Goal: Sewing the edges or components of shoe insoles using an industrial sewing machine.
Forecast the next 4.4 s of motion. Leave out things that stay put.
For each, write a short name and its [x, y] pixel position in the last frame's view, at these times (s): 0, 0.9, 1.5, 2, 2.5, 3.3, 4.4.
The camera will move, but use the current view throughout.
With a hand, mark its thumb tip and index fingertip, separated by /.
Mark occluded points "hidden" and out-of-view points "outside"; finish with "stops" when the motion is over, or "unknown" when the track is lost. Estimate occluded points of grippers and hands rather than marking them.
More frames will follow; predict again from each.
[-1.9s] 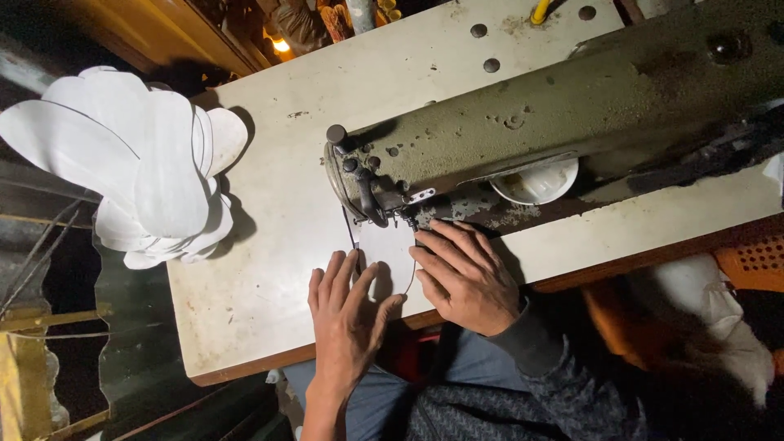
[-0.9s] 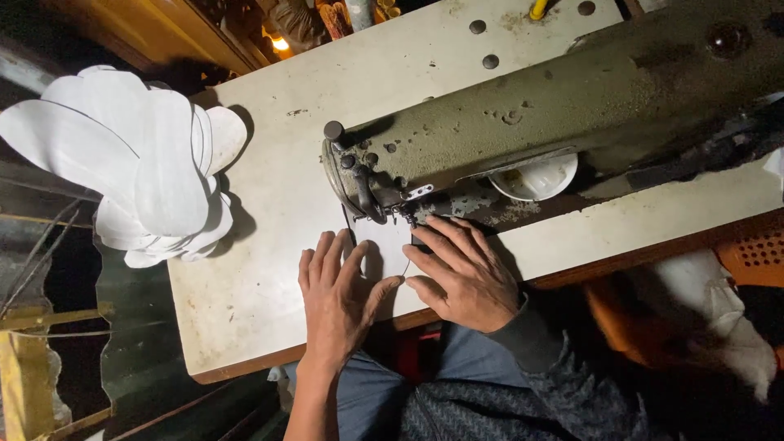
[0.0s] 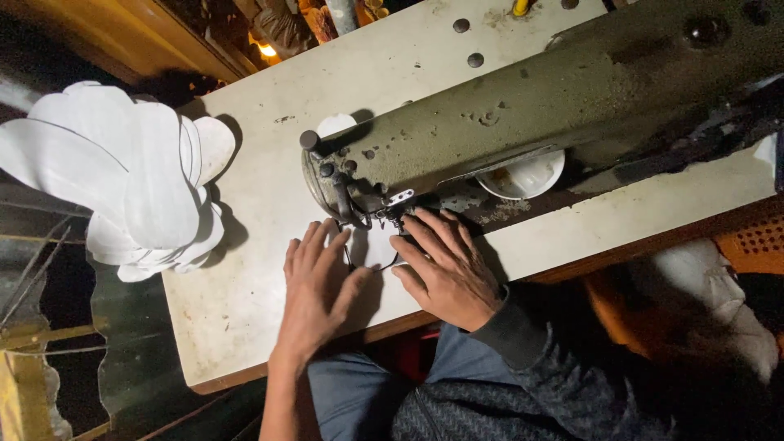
white shoe insole: [360, 198] [348, 185] [343, 178] [334, 179] [318, 187] [322, 253] [390, 280]
left hand: [369, 274]/[351, 234] [344, 217]/[341, 183] [345, 215]/[342, 179] [343, 213]/[340, 179] [338, 214]/[329, 194] [339, 268]/[321, 246] [428, 347]/[410, 320]
right hand: [396, 268]/[393, 242] [391, 273]/[387, 245] [387, 279]/[388, 239] [372, 270]/[381, 232] [376, 269]/[385, 233] [381, 266]/[388, 226] [399, 252]/[392, 227]

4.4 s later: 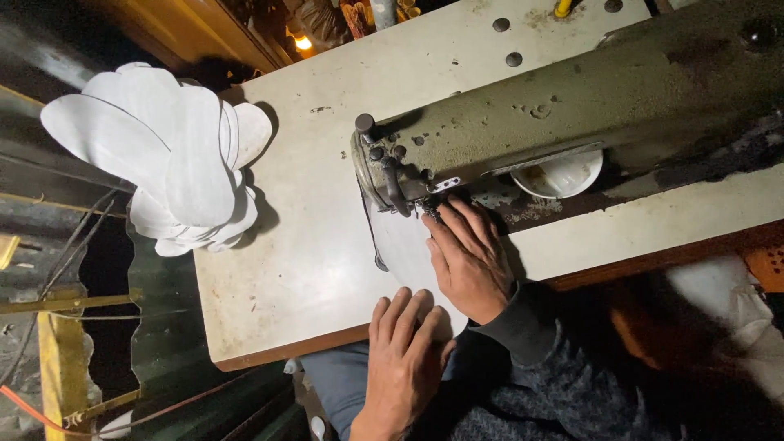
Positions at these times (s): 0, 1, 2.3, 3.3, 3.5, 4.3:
white shoe insole: [420, 269] [418, 259] [409, 241] [407, 230] [406, 227] [400, 205]
left hand: [454, 338]/[438, 310] [465, 312]/[448, 292] [437, 300]/[423, 273] [424, 285]/[398, 248] [420, 281]/[394, 245] [414, 265]/[382, 231]

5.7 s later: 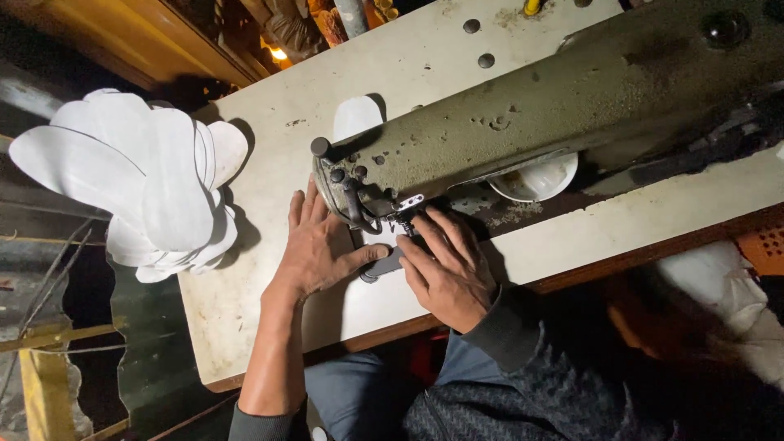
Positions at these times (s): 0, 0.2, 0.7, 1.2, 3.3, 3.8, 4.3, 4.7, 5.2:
white shoe insole: [369, 175] [366, 170] [329, 190] [361, 278] [404, 271] [400, 259] [395, 257] [394, 251] [389, 244]
left hand: [392, 254]/[353, 186] [387, 248]/[354, 181] [381, 260]/[343, 213] [405, 313]/[383, 273] [417, 317]/[404, 303] [414, 321]/[403, 292] [405, 313]/[396, 286] [402, 306]/[392, 281] [393, 301]/[382, 273]
right hand: [402, 255]/[399, 240] [402, 255]/[397, 240] [401, 257]/[398, 233] [410, 253]/[402, 229] [438, 257]/[432, 253] [414, 257]/[413, 236] stops

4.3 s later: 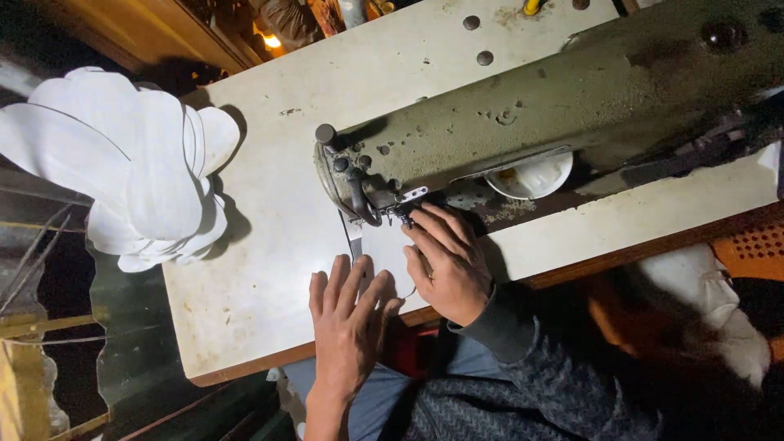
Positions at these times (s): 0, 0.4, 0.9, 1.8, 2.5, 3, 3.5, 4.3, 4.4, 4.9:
white shoe insole: [386, 246] [384, 240] [380, 233] [377, 236] [378, 219] [370, 193] [364, 187] [357, 176] [356, 173] [352, 166]
left hand: [394, 303]/[385, 275] [391, 296]/[382, 271] [382, 290]/[372, 263] [383, 282]/[369, 254] [381, 275]/[361, 236] [386, 266]/[359, 230] [378, 261]/[360, 215] [381, 253]/[357, 201] [383, 252]/[358, 197] [384, 246]/[357, 185]

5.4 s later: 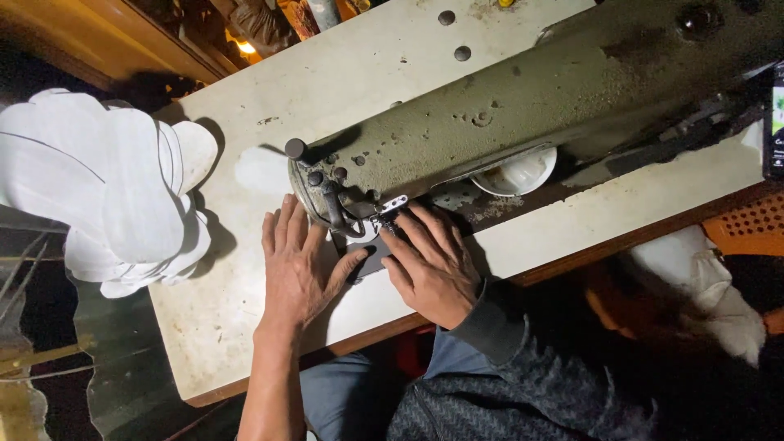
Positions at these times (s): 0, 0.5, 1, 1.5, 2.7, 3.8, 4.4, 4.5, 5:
white shoe insole: [306, 194] [302, 256] [359, 289] [389, 277] [374, 267] [375, 247] [366, 246] [365, 240] [366, 198]
left hand: [366, 257]/[330, 218] [370, 274]/[330, 239] [403, 316]/[369, 276] [441, 353]/[411, 304] [400, 332]/[378, 293] [405, 296]/[373, 273] [387, 284]/[358, 258] [386, 283]/[356, 253] [381, 271]/[350, 237]
right hand: [386, 256]/[382, 232] [388, 258]/[384, 234] [393, 257]/[386, 234] [397, 255]/[390, 236] outside [601, 278]/[591, 252] [405, 276]/[395, 253] [403, 275]/[394, 250] [406, 274]/[404, 249]

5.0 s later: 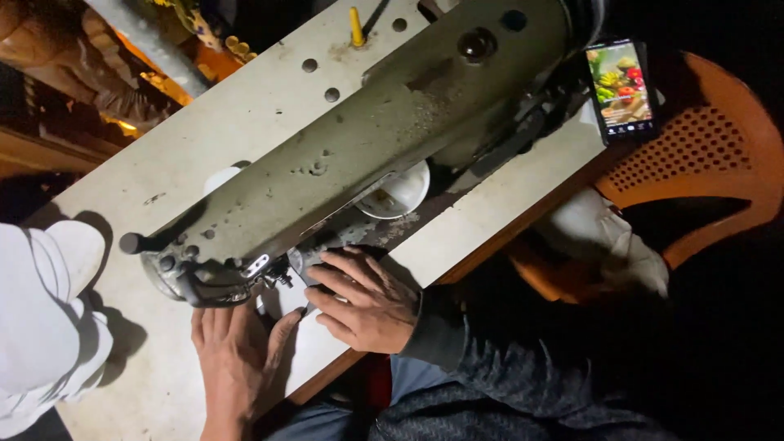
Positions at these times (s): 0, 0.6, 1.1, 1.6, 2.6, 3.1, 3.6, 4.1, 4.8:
white shoe insole: [261, 251] [249, 234] [233, 231] [199, 271] [295, 331] [290, 334] [284, 329] [276, 320] [272, 306]
left hand: [296, 317]/[259, 292] [290, 306]/[258, 287] [281, 301]/[246, 276] [287, 313]/[240, 287] [331, 383]/[309, 349] [318, 401]/[295, 375] [308, 398]/[286, 371] [297, 387]/[275, 361] [292, 374]/[275, 347]
right hand: [316, 314]/[308, 291] [314, 317]/[304, 293] [314, 314]/[306, 292] [314, 313]/[305, 292] [320, 314]/[310, 295] [316, 325]/[303, 301] [316, 322]/[304, 301] [316, 327]/[305, 299] [313, 334]/[302, 300]

